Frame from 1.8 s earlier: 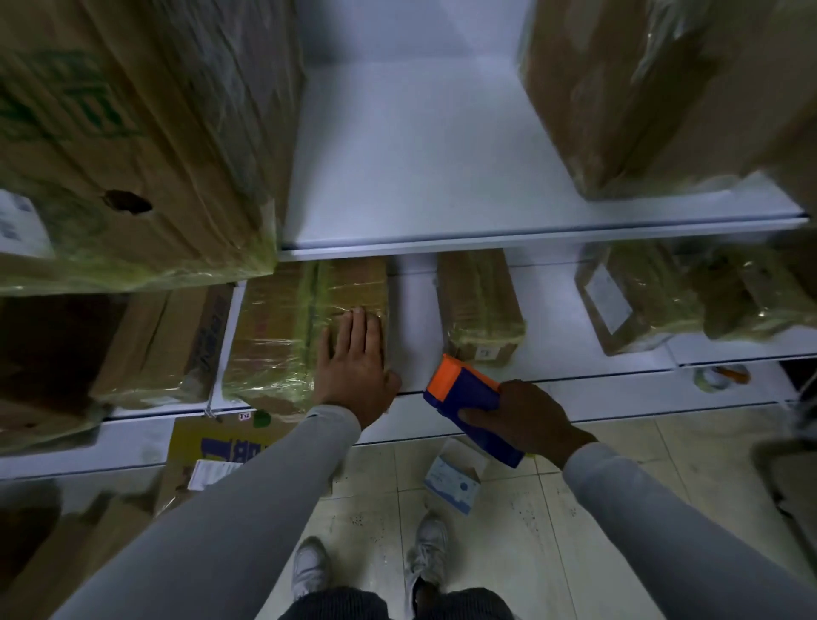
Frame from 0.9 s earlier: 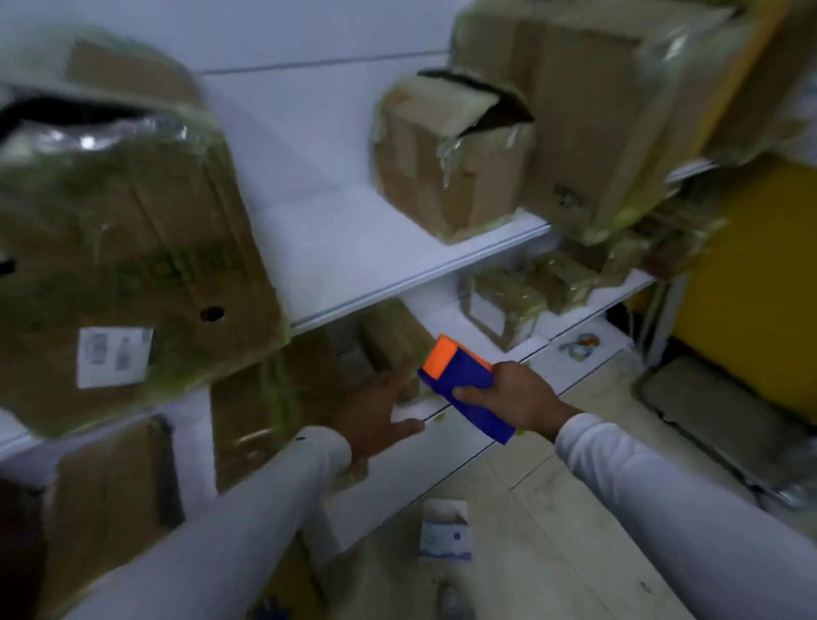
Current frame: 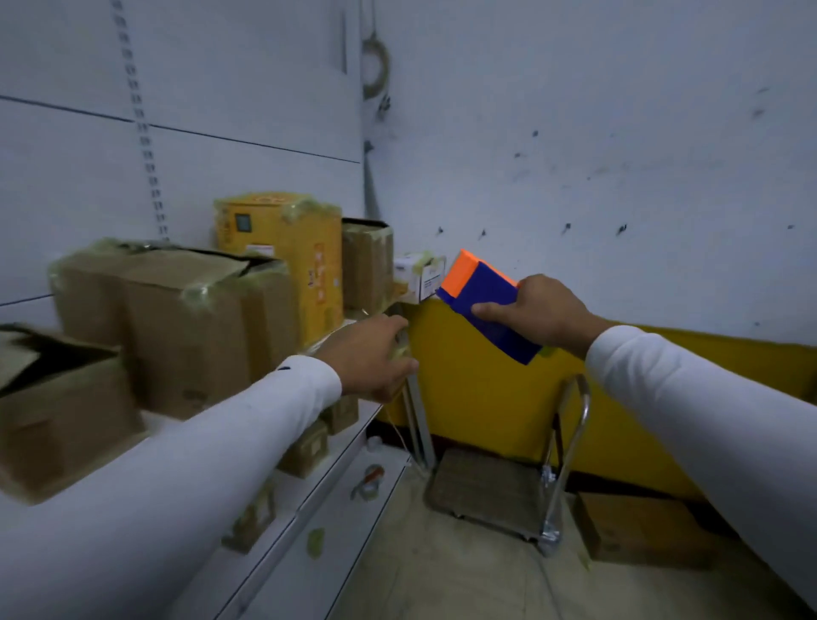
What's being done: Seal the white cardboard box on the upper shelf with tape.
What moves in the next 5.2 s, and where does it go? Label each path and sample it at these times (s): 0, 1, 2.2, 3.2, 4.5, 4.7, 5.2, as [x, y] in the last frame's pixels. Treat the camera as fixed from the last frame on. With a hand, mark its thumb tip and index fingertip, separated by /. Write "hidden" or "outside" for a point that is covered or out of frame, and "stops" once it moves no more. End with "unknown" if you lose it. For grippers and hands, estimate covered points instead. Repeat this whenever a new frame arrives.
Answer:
blue and orange tape dispenser: [488, 304] [484, 257] [441, 230] [424, 237] [439, 233] stops
left hand: [419, 359]/[409, 320] [458, 285]/[452, 271] [434, 248]/[415, 242] [437, 262]/[431, 256] [419, 256]/[412, 258] [398, 252]/[393, 251] [407, 258]/[390, 253]
right hand: [472, 303]/[516, 315] [477, 257]/[496, 263] [438, 231]/[447, 235] [423, 237]/[425, 242] [438, 233]/[439, 237] [435, 238]/[436, 240] [432, 234]/[431, 237]

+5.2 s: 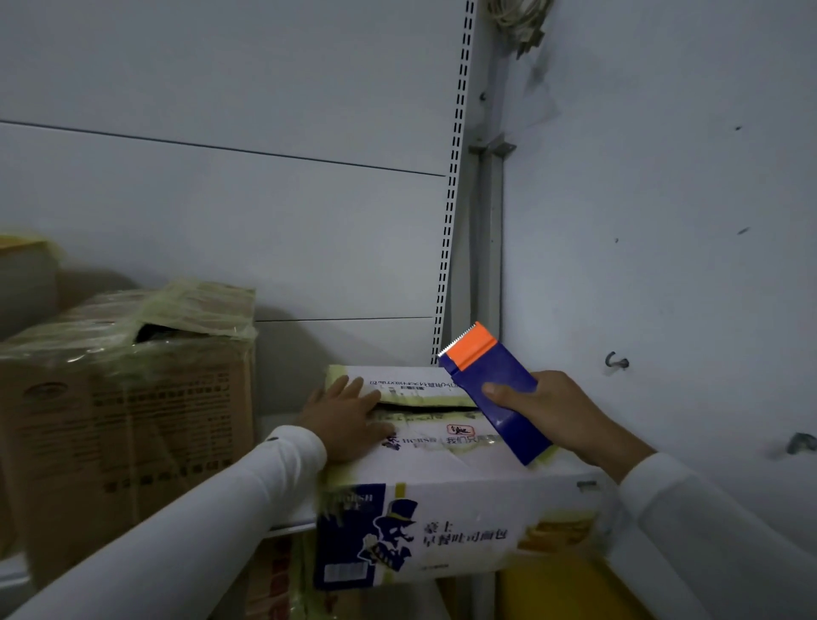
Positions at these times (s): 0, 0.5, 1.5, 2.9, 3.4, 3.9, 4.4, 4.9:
blue and orange tape dispenser: [498, 390] [506, 396] [482, 401] [462, 375] [456, 384] [455, 383] [451, 383] [503, 385]
white and blue printed cardboard box: [457, 479] [444, 467] [451, 465] [451, 465] [451, 465] [452, 457] [452, 468] [436, 473]
left hand: [393, 425]/[379, 389] [365, 396]/[365, 378] [416, 377]/[422, 394] [307, 360]/[297, 370] [320, 387]/[313, 396] [341, 369]/[340, 359] [372, 388]/[371, 371] [368, 380]/[371, 367]
right hand: [485, 386]/[494, 390] [498, 391]/[511, 405] [480, 411]/[479, 403] [444, 373]/[461, 385] [439, 379]/[454, 391] [437, 379]/[452, 391] [432, 383]/[447, 391] [488, 383]/[510, 400]

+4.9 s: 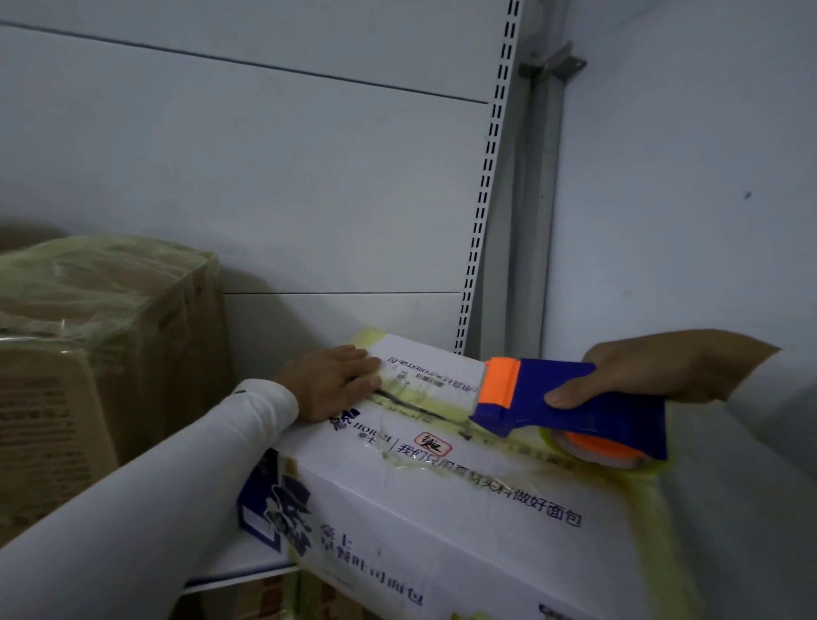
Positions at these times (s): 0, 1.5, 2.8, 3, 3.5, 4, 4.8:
blue and orange tape dispenser: [572, 409] [749, 487] outside outside outside outside outside
white and blue printed cardboard box: [460, 486] [431, 486] [404, 464] [400, 466] [416, 479] [412, 494] [440, 497]
left hand: [378, 379]/[382, 358] [434, 404]/[444, 376] [558, 475]/[554, 446] [560, 472]/[557, 448] outside/[594, 486] outside/[556, 530] [460, 576]/[514, 501]
right hand: [553, 407]/[579, 429] [714, 482]/[732, 500] outside outside outside outside outside

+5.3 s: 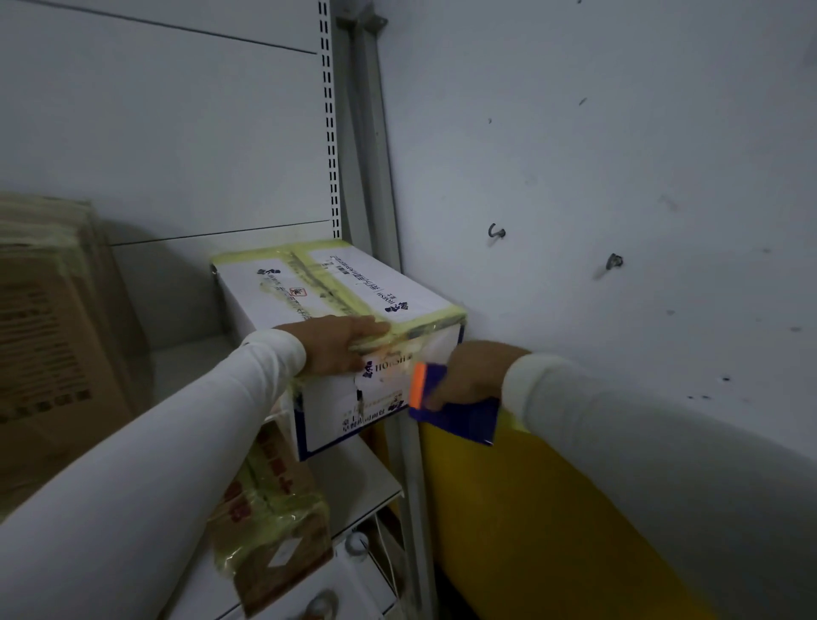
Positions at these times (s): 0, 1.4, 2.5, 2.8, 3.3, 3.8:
blue and orange tape dispenser: [454, 404] [471, 351] [423, 334] [400, 329] [400, 336] [403, 339]
left hand: [365, 360]/[387, 318] [369, 327]/[365, 304] [235, 367]/[240, 387] [248, 377]/[243, 394] [296, 378]/[286, 337] [318, 371]/[312, 332]
right hand: [425, 404]/[449, 384] [468, 358]/[463, 357] [415, 340]/[418, 345] [385, 340]/[391, 340] [383, 346]/[396, 344] [387, 349]/[395, 346]

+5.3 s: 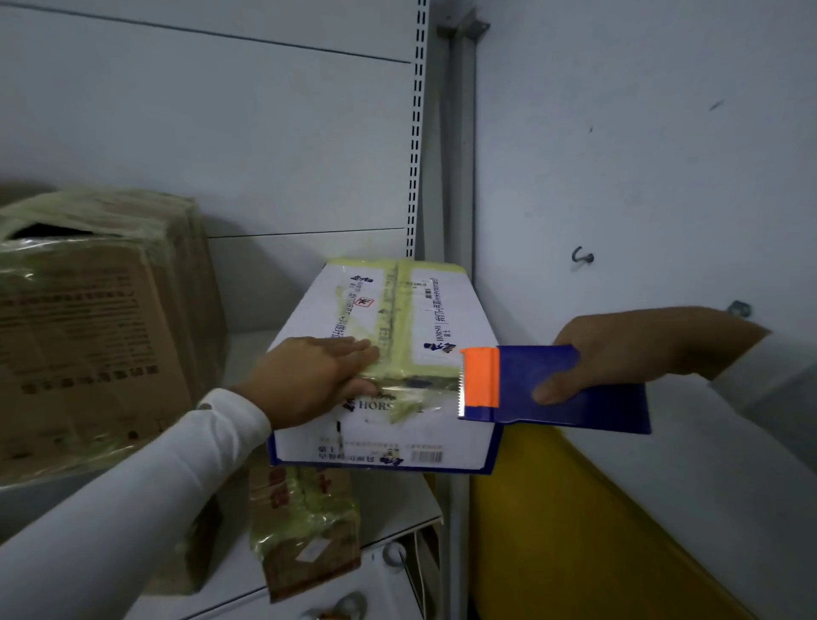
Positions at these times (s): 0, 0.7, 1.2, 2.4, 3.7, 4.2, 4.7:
blue and orange tape dispenser: [555, 387] [564, 408] [674, 430] [579, 417] [607, 370] [611, 365] [561, 360]
white and blue printed cardboard box: [387, 362] [378, 363] [376, 362] [365, 365] [407, 366] [427, 384] [424, 378]
left hand: [374, 385]/[381, 345] [467, 401]/[468, 358] [456, 397]/[459, 370] [498, 390]/[473, 363] [381, 380]/[374, 352] [312, 338]/[325, 304] [338, 356]/[335, 302]
right hand: [537, 394]/[563, 401] [548, 411]/[570, 420] [650, 433]/[684, 448] [550, 410]/[611, 418] [584, 365]/[622, 383] [590, 362]/[623, 381] [545, 356]/[573, 375]

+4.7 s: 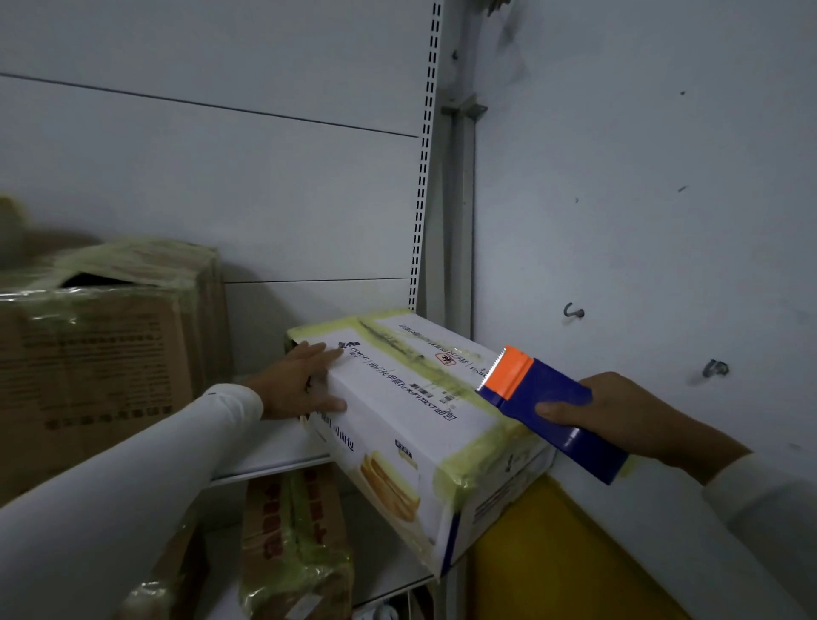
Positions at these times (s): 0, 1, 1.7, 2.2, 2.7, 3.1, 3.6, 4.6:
blue and orange tape dispenser: [554, 412] [483, 421] [441, 438] [399, 437] [388, 439] [470, 420] [471, 418] [468, 425]
white and blue printed cardboard box: [424, 424] [393, 403] [378, 407] stops
left hand: [343, 401]/[341, 348] [369, 425]/[380, 384] [355, 398]/[372, 378] [313, 402]/[329, 417] [292, 403]/[305, 416] [239, 415]/[250, 432] [259, 414]/[247, 394] [372, 428]/[371, 392]
right hand: [539, 407]/[565, 426] [476, 420]/[475, 422] [439, 449]/[432, 436] [403, 455]/[392, 431] [389, 450]/[385, 440] [459, 425]/[475, 436] [451, 422]/[460, 426] [443, 429]/[454, 424]

